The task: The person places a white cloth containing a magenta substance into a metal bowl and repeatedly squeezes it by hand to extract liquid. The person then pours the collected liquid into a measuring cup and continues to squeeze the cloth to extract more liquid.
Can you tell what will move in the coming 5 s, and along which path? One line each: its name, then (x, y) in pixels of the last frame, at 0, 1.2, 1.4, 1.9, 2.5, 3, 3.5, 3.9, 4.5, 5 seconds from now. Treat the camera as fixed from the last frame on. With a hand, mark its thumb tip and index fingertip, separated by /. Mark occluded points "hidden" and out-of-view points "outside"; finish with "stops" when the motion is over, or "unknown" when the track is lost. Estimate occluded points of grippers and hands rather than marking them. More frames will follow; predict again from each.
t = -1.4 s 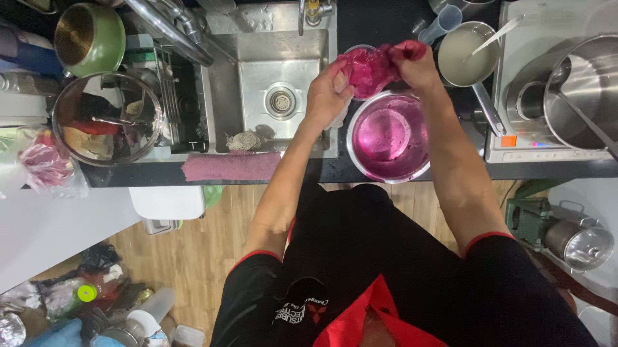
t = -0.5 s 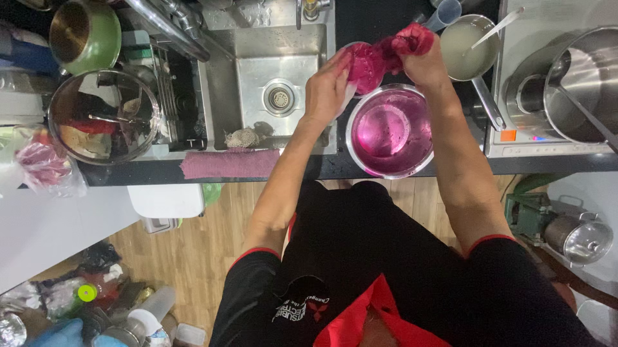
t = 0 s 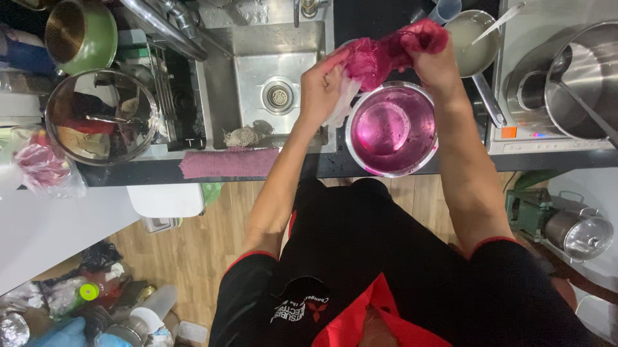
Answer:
magenta-stained white straining cloth with pulp: (372, 61) (393, 139) (398, 134) (382, 135) (387, 134) (384, 134) (379, 134) (377, 135) (372, 139) (370, 139)
left hand: (339, 67)/(348, 50) (390, 148)/(391, 122) (384, 141)/(385, 124) (378, 139)/(377, 124) (381, 140)/(391, 123) (381, 138)/(388, 113) (382, 151)/(390, 116) (369, 145)/(377, 104) (361, 150)/(369, 118) (367, 151)/(372, 118)
right hand: (404, 35)/(404, 36) (393, 140)/(389, 132) (411, 132)/(406, 116) (376, 151)/(380, 115) (368, 142)/(374, 123) (368, 134)/(373, 120) (370, 138)/(372, 118) (370, 137)/(368, 116) (371, 141)/(365, 125) (369, 140)/(365, 123)

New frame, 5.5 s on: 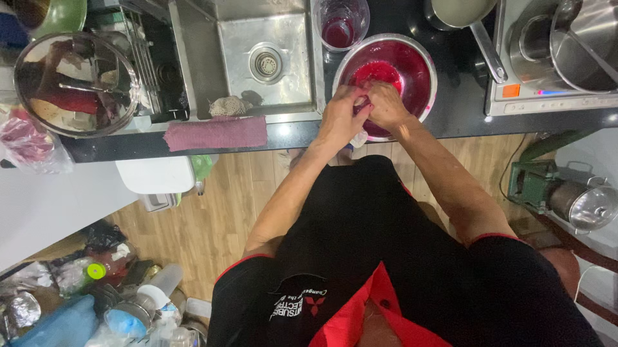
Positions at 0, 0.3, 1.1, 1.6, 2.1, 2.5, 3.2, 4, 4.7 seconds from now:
left hand: (369, 108)/(365, 91) (363, 106)/(360, 94) (365, 109)/(359, 91) (358, 111)/(356, 86) (356, 102)/(356, 89) (353, 98)/(348, 84) (353, 102)/(354, 89) (357, 97)/(357, 83) (358, 99)/(358, 83)
right hand: (363, 104)/(359, 89) (363, 106)/(360, 91) (365, 103)/(362, 88) (363, 103)/(361, 92) (358, 107)/(352, 90) (359, 112)/(350, 92) (358, 107)/(363, 103) (360, 100)/(365, 92) (359, 99)/(363, 89)

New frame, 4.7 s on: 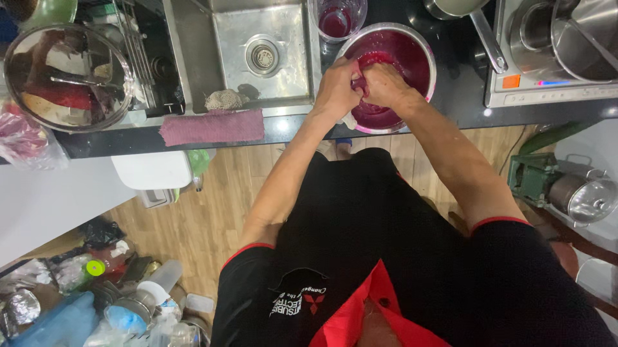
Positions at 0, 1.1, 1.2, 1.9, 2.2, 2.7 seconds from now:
left hand: (358, 90)/(358, 73) (352, 93)/(350, 71) (364, 88)/(359, 75) (364, 85)/(367, 90) (366, 87)/(367, 90) (365, 91)/(357, 98)
right hand: (359, 90)/(363, 80) (370, 93)/(363, 75) (371, 89)/(366, 74) (370, 75)/(366, 77) (370, 71)/(368, 69) (367, 69)/(366, 77)

